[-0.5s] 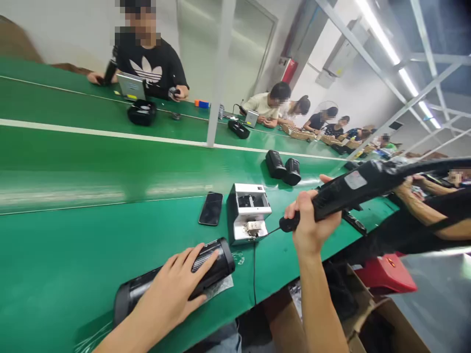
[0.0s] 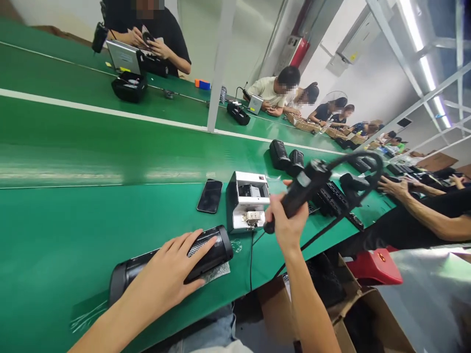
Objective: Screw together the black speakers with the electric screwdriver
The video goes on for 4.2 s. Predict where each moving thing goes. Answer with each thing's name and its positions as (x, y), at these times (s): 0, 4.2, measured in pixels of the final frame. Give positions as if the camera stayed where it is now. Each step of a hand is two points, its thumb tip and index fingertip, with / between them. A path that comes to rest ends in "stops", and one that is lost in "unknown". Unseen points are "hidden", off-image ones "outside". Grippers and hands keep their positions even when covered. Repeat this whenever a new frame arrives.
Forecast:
black electric screwdriver: (298, 192) (367, 232)
left hand: (193, 272)/(215, 240) (188, 261)/(198, 242)
right hand: (276, 195)/(287, 189) (312, 200)/(339, 193)

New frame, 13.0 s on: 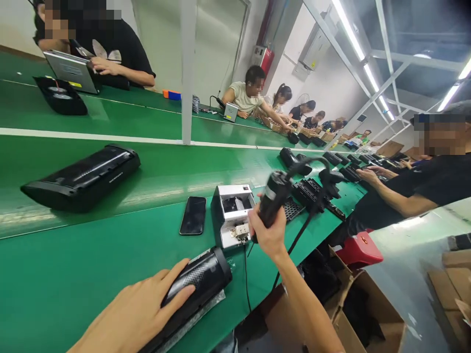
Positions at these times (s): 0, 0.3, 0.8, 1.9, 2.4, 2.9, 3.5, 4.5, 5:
black electric screwdriver: (272, 202) (310, 190) (295, 184) (247, 237) (299, 183) (286, 191) (272, 197) (322, 203) (342, 205)
black speaker with mesh grille: hidden (168, 325) (172, 324) (177, 310) (180, 304) (174, 311) (167, 321) hidden hidden
right hand: (254, 206)/(265, 200) (264, 206)/(277, 183) (246, 205)/(260, 183) (217, 247)/(224, 231) (273, 183)/(284, 177) (257, 196)/(267, 190) (211, 219)/(225, 194) unknown

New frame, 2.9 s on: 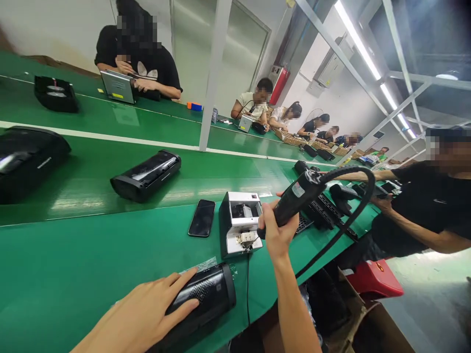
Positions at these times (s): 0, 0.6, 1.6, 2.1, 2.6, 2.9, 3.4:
black electric screwdriver: (292, 201) (278, 205) (325, 214) (346, 219) (291, 199) (331, 213) (205, 216)
black speaker with mesh grille: (175, 310) (168, 319) hidden hidden (181, 307) (169, 313) (185, 315)
right hand: (264, 203)/(274, 199) (223, 219)/(237, 198) unknown

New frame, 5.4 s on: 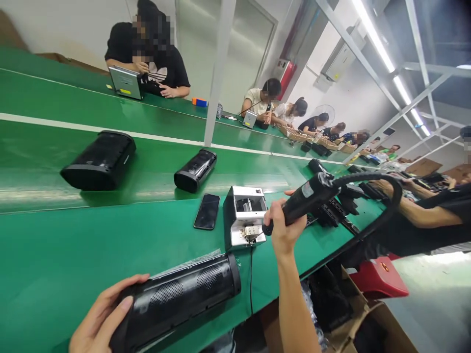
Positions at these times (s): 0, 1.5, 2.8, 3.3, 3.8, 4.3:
black electric screwdriver: (300, 202) (329, 206) hidden hidden (327, 194) (293, 207)
black speaker with mesh grille: hidden (181, 301) hidden hidden (185, 275) (174, 271)
right hand: (275, 200)/(285, 195) (294, 204)/(309, 190) unknown

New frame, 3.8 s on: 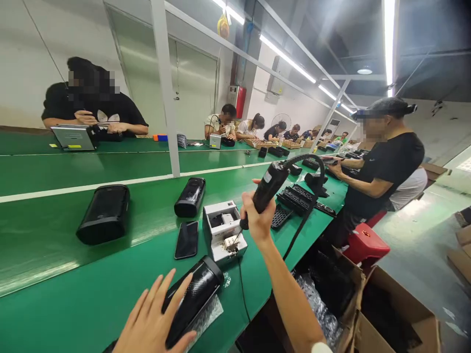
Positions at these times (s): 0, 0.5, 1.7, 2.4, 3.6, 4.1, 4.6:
black electric screwdriver: (266, 190) (250, 208) (281, 218) (276, 228) (267, 222) (257, 241) (249, 256)
black speaker with mesh grille: (175, 312) (162, 312) (162, 312) (165, 308) (166, 315) (169, 318) (160, 321)
left hand: (185, 320)/(192, 276) (181, 309)/(195, 270) (194, 305)/(200, 271) (185, 295)/(193, 296) (192, 311)/(204, 276) (192, 316)/(205, 278) (187, 317)/(202, 275)
right hand: (242, 193)/(249, 188) (232, 217)/(238, 209) (242, 231)/(252, 216) (255, 232)/(262, 214) (231, 234)/(241, 218) unknown

